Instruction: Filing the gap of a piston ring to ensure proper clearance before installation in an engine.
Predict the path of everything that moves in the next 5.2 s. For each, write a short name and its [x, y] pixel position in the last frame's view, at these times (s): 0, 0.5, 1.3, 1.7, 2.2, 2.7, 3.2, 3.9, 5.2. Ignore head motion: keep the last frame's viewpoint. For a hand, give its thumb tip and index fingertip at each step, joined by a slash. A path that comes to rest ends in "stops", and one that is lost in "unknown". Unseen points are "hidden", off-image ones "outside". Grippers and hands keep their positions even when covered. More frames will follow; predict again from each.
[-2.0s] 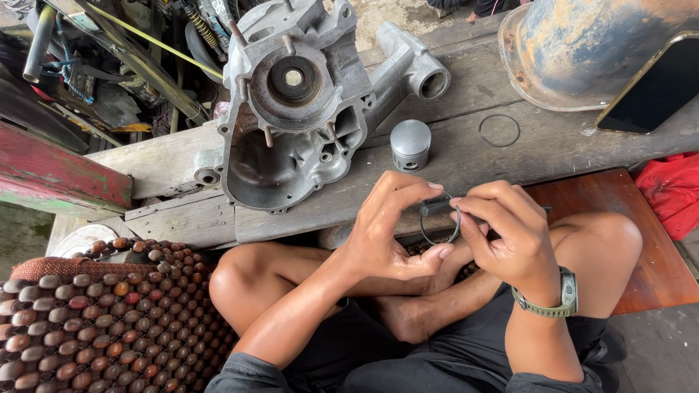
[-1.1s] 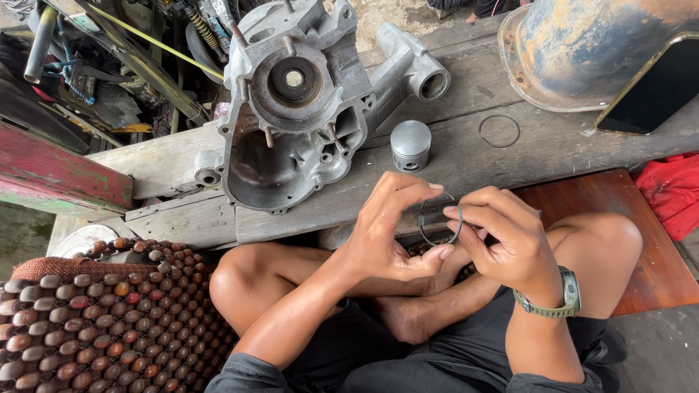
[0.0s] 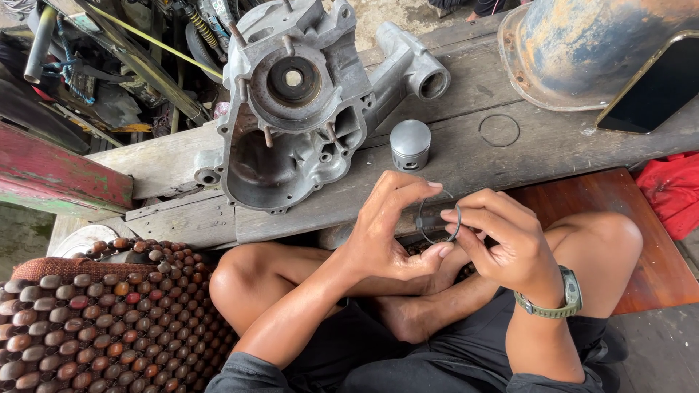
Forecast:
right hand: [452, 217]/[443, 218] [448, 221]/[441, 221] [458, 211]/[453, 209] [452, 223]/[444, 222] [451, 220]/[444, 218] [452, 215]/[447, 214] [459, 210]/[453, 206] [453, 214]/[447, 213] [450, 222]/[443, 221]

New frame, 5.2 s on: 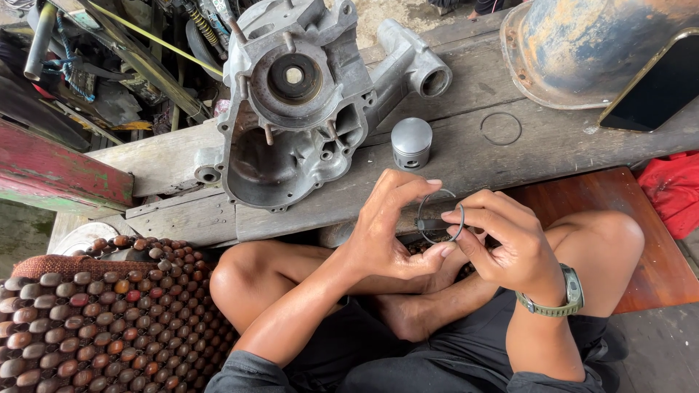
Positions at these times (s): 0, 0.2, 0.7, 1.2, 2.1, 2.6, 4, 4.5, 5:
right hand: [450, 221]/[443, 220] [456, 211]/[452, 209] [452, 219]/[444, 219] [451, 218]/[441, 220] [459, 206]/[454, 204] [457, 210]/[452, 208] [450, 216]/[443, 215] [454, 209]/[451, 208] [458, 209]/[454, 207]

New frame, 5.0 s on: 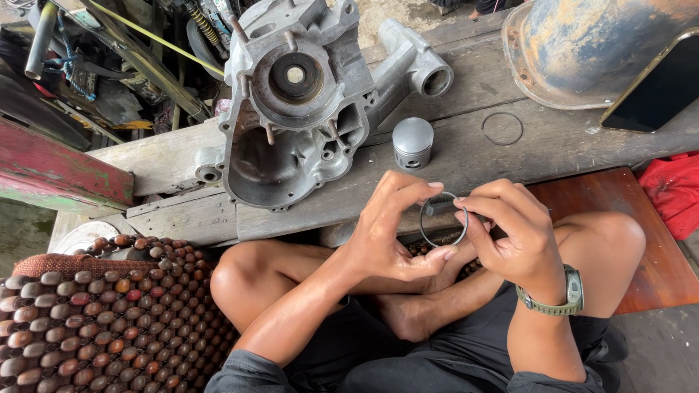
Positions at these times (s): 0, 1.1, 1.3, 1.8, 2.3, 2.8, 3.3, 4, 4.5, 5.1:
right hand: [459, 209]/[455, 208] [457, 211]/[451, 211] [456, 209]/[451, 208] [460, 210]/[455, 208] [451, 221]/[448, 221] [456, 215]/[454, 213] [454, 214]/[452, 212] [456, 212]/[455, 212] [454, 214]/[450, 214] [453, 214]/[450, 214]

